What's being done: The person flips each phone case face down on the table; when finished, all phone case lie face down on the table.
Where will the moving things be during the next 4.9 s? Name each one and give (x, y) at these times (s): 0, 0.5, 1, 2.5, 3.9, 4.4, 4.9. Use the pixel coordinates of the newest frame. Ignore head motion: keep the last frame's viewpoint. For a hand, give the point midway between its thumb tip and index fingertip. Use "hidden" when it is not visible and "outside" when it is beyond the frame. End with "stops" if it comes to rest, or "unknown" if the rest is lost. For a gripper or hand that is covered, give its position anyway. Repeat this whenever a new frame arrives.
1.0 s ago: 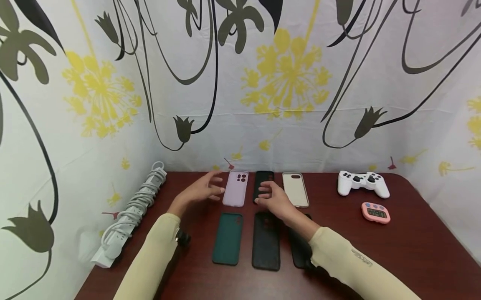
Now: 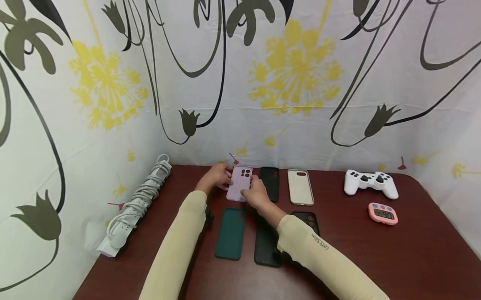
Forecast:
left hand: (237, 175) (237, 176) (237, 174) (242, 177) (249, 181) (243, 179) (238, 182)

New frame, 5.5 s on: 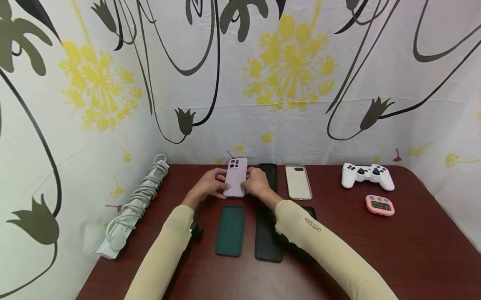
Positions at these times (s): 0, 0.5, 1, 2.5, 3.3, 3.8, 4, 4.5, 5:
small black phone case: (271, 178) (271, 178) (271, 178) (267, 181) (265, 180) (266, 181) (265, 182) (264, 183) (262, 182)
left hand: (234, 179) (234, 179) (233, 180) (264, 174) (265, 174) (262, 173) stops
right hand: (248, 180) (249, 183) (248, 184) (280, 173) (276, 175) stops

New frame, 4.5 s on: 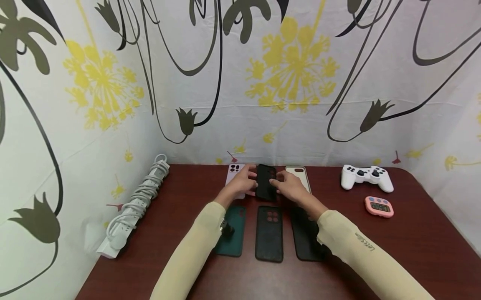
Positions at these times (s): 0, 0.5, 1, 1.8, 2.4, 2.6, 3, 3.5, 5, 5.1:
small black phone case: (266, 182) (264, 182) (267, 181) (272, 180) (273, 180) (273, 180) (276, 181) (274, 180) (266, 180) (265, 180)
left hand: (261, 175) (260, 174) (266, 175) (275, 175) (275, 175) (276, 175) (278, 180) (277, 181) (264, 179) (264, 178)

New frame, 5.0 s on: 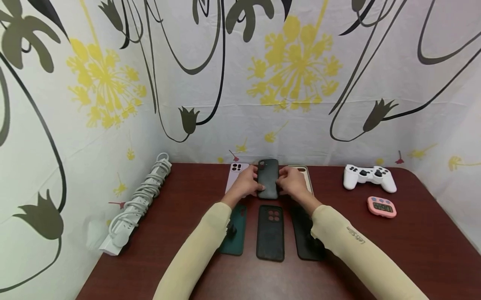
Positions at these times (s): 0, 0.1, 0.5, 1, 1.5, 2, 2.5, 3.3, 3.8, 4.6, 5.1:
left hand: (266, 178) (266, 178) (265, 180) (267, 186) (270, 175) (295, 177) (302, 180) (303, 181) (294, 177) (295, 173) (303, 176)
right hand: (281, 177) (282, 177) (279, 181) (279, 185) (280, 175) (302, 167) (315, 173) (314, 176) (315, 175) (312, 172) (308, 172)

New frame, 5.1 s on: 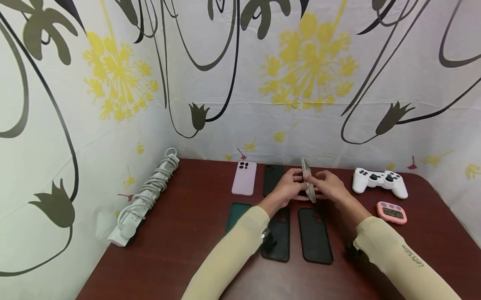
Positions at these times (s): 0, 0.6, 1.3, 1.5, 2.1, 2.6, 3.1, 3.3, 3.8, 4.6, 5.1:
left hand: (311, 177) (315, 178) (317, 180) (318, 181) (320, 183) (312, 181) (307, 179) (306, 180) (307, 179) (304, 184) (305, 191)
right hand: (316, 174) (317, 174) (320, 175) (320, 174) (323, 174) (323, 176) (324, 179) (326, 179) (325, 182) stops

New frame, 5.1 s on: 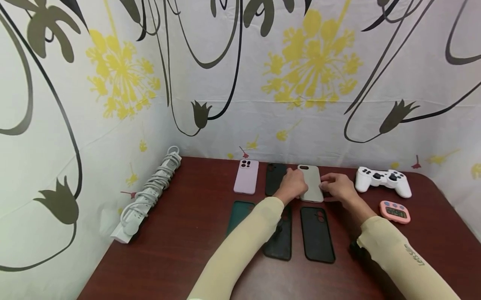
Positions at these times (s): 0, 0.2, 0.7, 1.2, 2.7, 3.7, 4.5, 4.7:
left hand: (308, 189) (307, 189) (307, 189) (309, 179) (315, 226) (318, 231) (326, 233) (326, 233)
right hand: (324, 182) (324, 182) (322, 181) (327, 186) (331, 228) (337, 225) (347, 220) (343, 220)

